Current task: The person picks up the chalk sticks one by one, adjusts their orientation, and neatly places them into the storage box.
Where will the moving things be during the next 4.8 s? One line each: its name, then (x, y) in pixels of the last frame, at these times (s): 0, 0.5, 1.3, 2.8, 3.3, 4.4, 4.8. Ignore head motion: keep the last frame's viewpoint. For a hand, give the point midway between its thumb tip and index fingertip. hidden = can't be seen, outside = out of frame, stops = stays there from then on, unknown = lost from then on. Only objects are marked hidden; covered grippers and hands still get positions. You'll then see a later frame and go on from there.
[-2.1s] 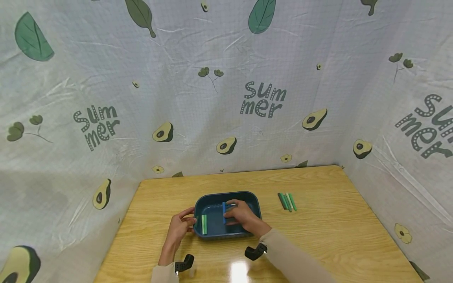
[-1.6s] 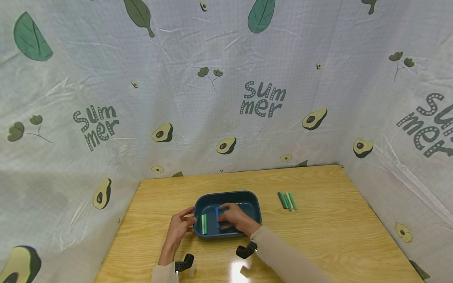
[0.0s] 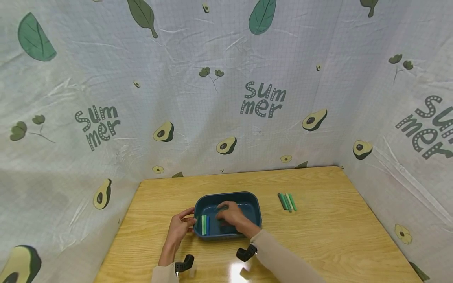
right hand: (213, 213) (224, 206) (251, 196) (294, 195) (295, 195) (294, 201) (294, 201)

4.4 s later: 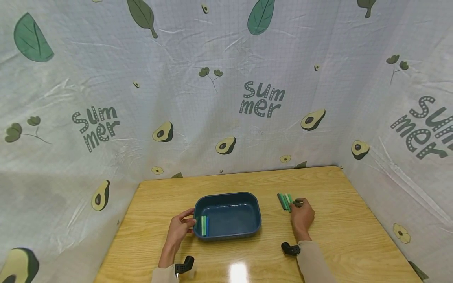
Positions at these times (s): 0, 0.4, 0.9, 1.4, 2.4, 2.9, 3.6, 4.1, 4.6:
green chalk stick: (291, 200) (291, 200) (290, 199) (292, 198) (295, 195) (292, 196) (283, 197) (270, 196) (256, 194)
right hand: (290, 201) (290, 200) (291, 199) (292, 198) (295, 196) (291, 194) (283, 193) (270, 191) (255, 189)

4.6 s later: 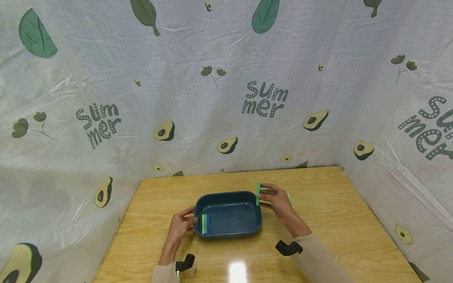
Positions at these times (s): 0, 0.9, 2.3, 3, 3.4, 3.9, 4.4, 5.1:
green chalk stick: (258, 194) (230, 206) (215, 220) (214, 221) (214, 222) (216, 224) stops
right hand: (257, 189) (229, 201) (212, 217) (211, 217) (212, 218) (213, 214) (222, 204) (250, 190)

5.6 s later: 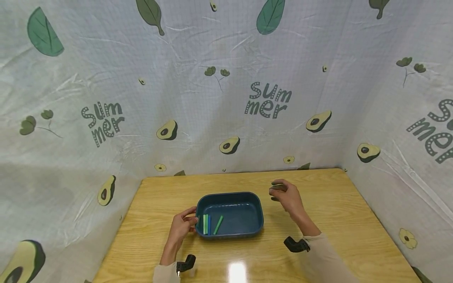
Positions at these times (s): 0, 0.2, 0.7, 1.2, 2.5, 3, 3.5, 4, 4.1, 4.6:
right hand: (268, 187) (274, 186) (285, 187) (295, 193) (294, 202) (293, 203) (293, 202) (293, 199) (293, 198) (290, 197)

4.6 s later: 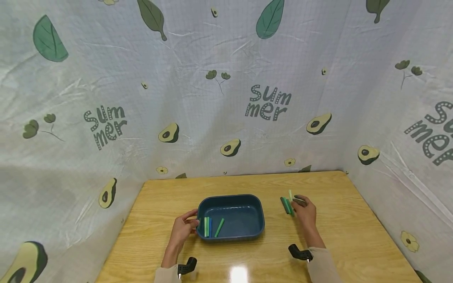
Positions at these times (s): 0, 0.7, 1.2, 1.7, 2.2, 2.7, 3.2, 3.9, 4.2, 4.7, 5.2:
pale yellow-green chalk stick: (292, 198) (286, 193) (276, 192) (263, 194) (252, 197) (240, 203) (233, 211) (229, 220) (229, 222) (226, 226) (226, 226)
right hand: (291, 198) (285, 192) (275, 190) (262, 192) (251, 194) (239, 199) (231, 207) (227, 217) (227, 219) (227, 217) (232, 209)

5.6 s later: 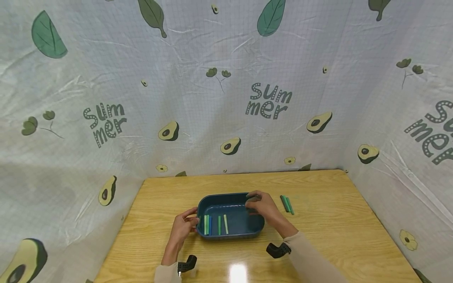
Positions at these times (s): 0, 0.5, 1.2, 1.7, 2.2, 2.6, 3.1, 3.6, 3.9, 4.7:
right hand: (243, 200) (256, 194) (277, 191) (286, 194) (293, 195) (294, 198) (293, 202) (292, 204) stops

